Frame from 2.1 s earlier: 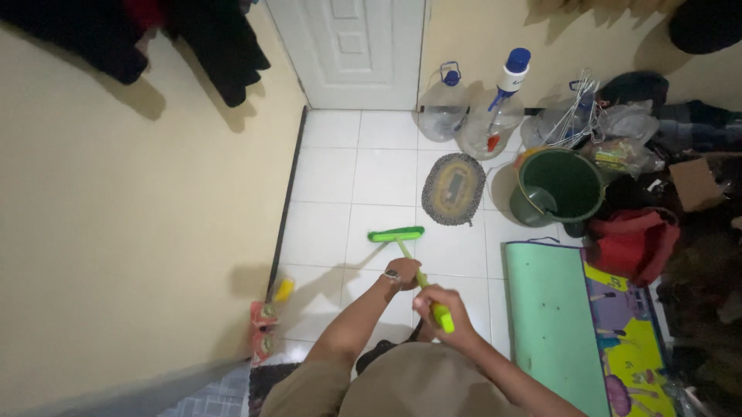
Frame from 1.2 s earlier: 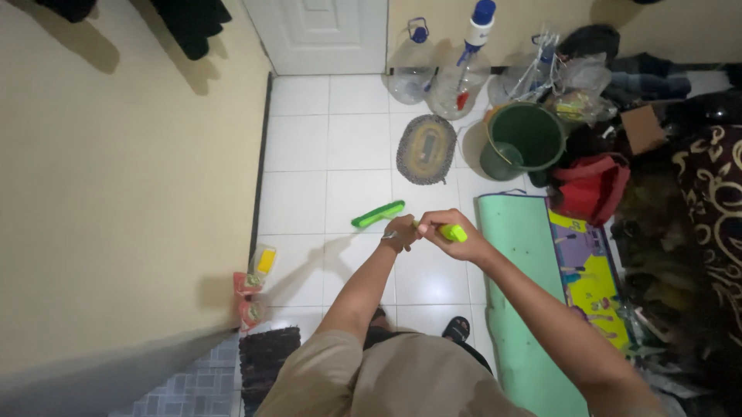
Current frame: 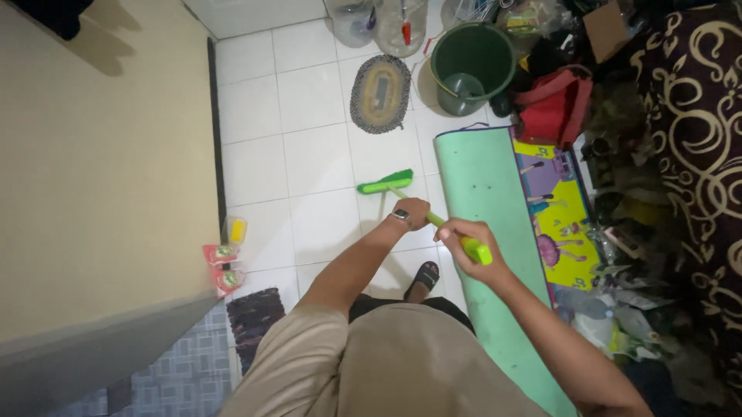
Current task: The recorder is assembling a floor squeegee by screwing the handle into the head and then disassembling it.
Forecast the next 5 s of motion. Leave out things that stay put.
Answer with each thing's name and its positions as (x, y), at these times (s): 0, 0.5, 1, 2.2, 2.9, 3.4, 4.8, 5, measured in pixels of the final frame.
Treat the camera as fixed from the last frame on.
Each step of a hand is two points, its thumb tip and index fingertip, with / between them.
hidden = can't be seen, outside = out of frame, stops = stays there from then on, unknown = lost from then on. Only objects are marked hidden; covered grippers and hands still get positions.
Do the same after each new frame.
green long-handled floor squeegee: (424, 212) (358, 257) (295, 263) (399, 231) (424, 269) (464, 357) outside outside
left hand: (430, 219)/(423, 215) (366, 255)/(371, 247) (315, 261)/(316, 254) (408, 228)/(405, 228) (430, 266)/(425, 264) (454, 352)/(455, 336) outside outside
right hand: (440, 233)/(438, 242) (316, 308)/(324, 312) (239, 330)/(250, 328) (405, 293)/(411, 292) (408, 318)/(408, 324) outside outside outside

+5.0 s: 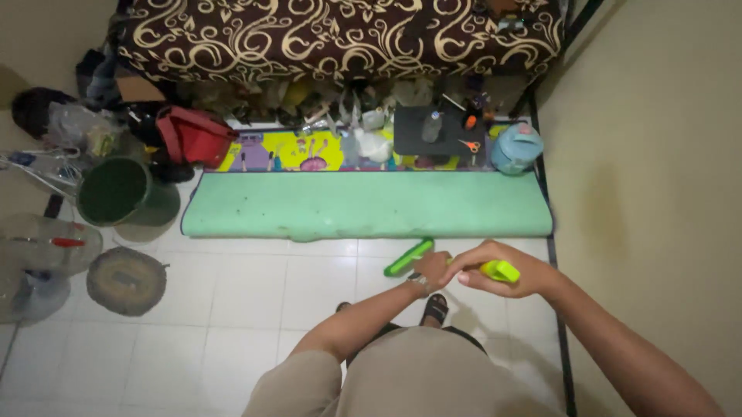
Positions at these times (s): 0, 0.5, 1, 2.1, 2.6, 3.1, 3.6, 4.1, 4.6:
green long-handled floor squeegee: (446, 262) (548, 261) (617, 266) (540, 276) (442, 279) (381, 279) (343, 282) (359, 282) (440, 273)
left hand: (457, 267)/(449, 265) (553, 265)/(552, 263) (623, 281)/(625, 267) (539, 293)/(548, 283) (453, 291)/(461, 283) (394, 284)/(388, 287) (357, 280)/(358, 275) (340, 291)/(332, 295) (365, 270)/(391, 273)
right hand: (460, 278)/(449, 280) (587, 273)/(567, 273) (668, 261)/(656, 263) (541, 292)/(558, 292) (585, 395)/(517, 369) outside (354, 239)/(357, 241) (367, 287)/(369, 284) (444, 273)/(448, 274)

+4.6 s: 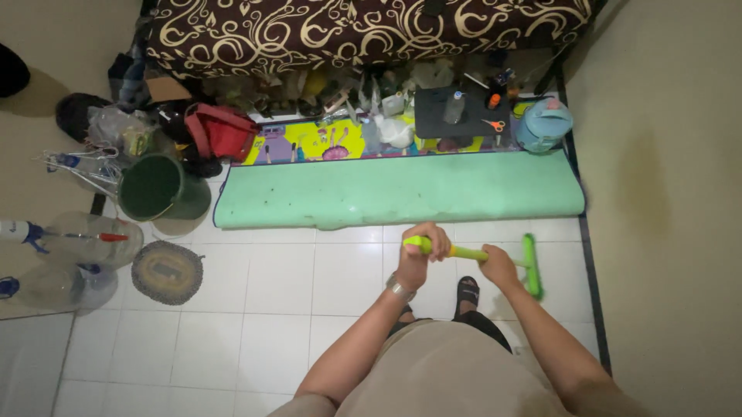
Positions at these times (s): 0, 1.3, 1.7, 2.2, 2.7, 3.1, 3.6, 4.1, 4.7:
green long-handled floor squeegee: (478, 255) (479, 243) (406, 257) (456, 252) (548, 250) (539, 247) (486, 246) (414, 262) (438, 258)
left hand: (410, 249)/(433, 253) (458, 218)/(454, 247) (379, 250)/(375, 277) (419, 236)/(412, 265) (526, 224)/(512, 249) (530, 224)/(516, 250) (470, 232)/(459, 258) (393, 253)/(384, 281) (426, 246)/(416, 273)
right hand: (479, 257)/(483, 258) (463, 251)/(465, 248) (403, 258)/(404, 257) (451, 255)/(453, 255) (535, 254)/(538, 254) (518, 250)/(525, 255) (469, 249)/(474, 251) (406, 258)/(413, 262) (435, 261)/(436, 260)

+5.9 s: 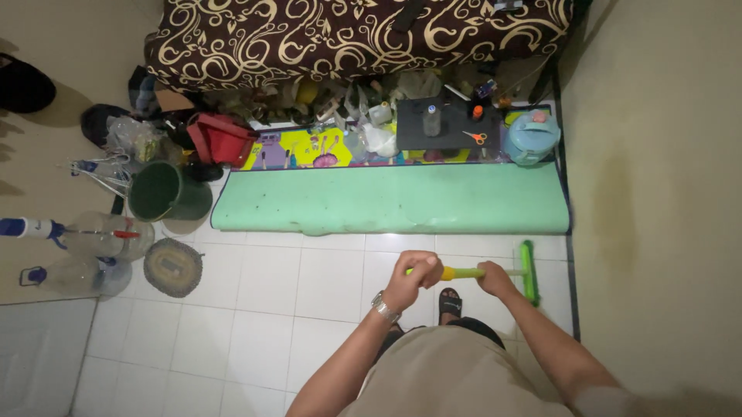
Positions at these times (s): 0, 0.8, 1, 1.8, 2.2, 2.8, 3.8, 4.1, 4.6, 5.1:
green long-handled floor squeegee: (474, 273) (354, 282) (356, 287) (488, 270) (498, 274) (443, 275) (316, 298) (357, 288) (460, 281) (496, 277)
left hand: (435, 257)/(425, 281) (293, 289)/(288, 312) (294, 299)/(293, 320) (453, 260)/(439, 282) (471, 264)/(461, 286) (392, 269)/(384, 292) (257, 316)/(260, 331) (293, 302)/(288, 320) (421, 288)/(411, 303) (474, 275)/(462, 293)
right hand: (478, 274)/(481, 273) (375, 274)/(376, 274) (379, 279)/(380, 280) (494, 269)/(495, 269) (495, 274)/(498, 274) (450, 272)/(453, 272) (338, 293)/(339, 291) (384, 279)/(386, 278) (476, 277)/(477, 277) (494, 273)/(498, 275)

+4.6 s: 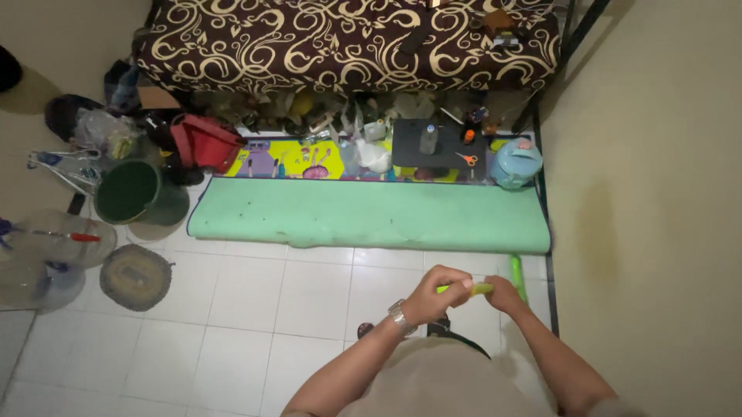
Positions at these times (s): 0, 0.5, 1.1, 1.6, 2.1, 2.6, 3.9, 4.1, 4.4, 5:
green long-handled floor squeegee: (483, 287) (517, 284) (450, 282) (362, 290) (342, 301) (432, 291) (430, 284) (388, 291) (344, 299) (394, 293)
left hand: (471, 284)/(458, 300) (518, 273)/(505, 292) (425, 269)/(415, 294) (311, 285)/(306, 310) (297, 311)/(289, 331) (402, 291)/(395, 311) (398, 282)/(386, 305) (349, 293)/(340, 316) (301, 303)/(294, 328) (354, 304)/(348, 320)
right hand: (485, 289)/(486, 288) (502, 284)/(506, 286) (446, 284)/(449, 284) (372, 289)/(374, 289) (354, 297)/(356, 297) (437, 289)/(439, 289) (430, 286)/(431, 285) (397, 289)/(398, 289) (354, 292)/(358, 294) (403, 288)/(409, 289)

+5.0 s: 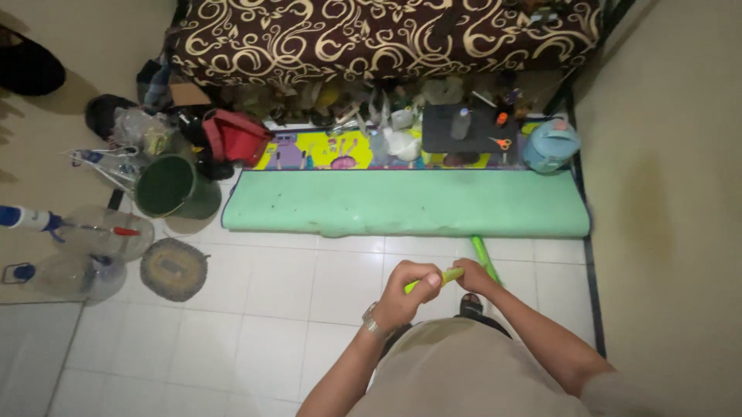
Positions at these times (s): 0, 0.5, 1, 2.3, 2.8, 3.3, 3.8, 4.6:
green long-handled floor squeegee: (453, 273) (553, 270) (539, 270) (474, 283) (554, 275) (541, 260) (457, 271) (493, 281)
left hand: (438, 277)/(428, 294) (556, 266)/(543, 284) (536, 263)/(532, 285) (447, 295)/(440, 307) (552, 267)/(542, 285) (539, 247)/(527, 271) (436, 269)/(428, 295) (474, 292)/(461, 309)
right hand: (451, 272)/(457, 274) (537, 271)/(540, 272) (517, 270)/(524, 272) (470, 283)/(476, 280) (538, 279)/(539, 278) (519, 260)/(524, 264) (449, 270)/(451, 269) (480, 274)/(488, 278)

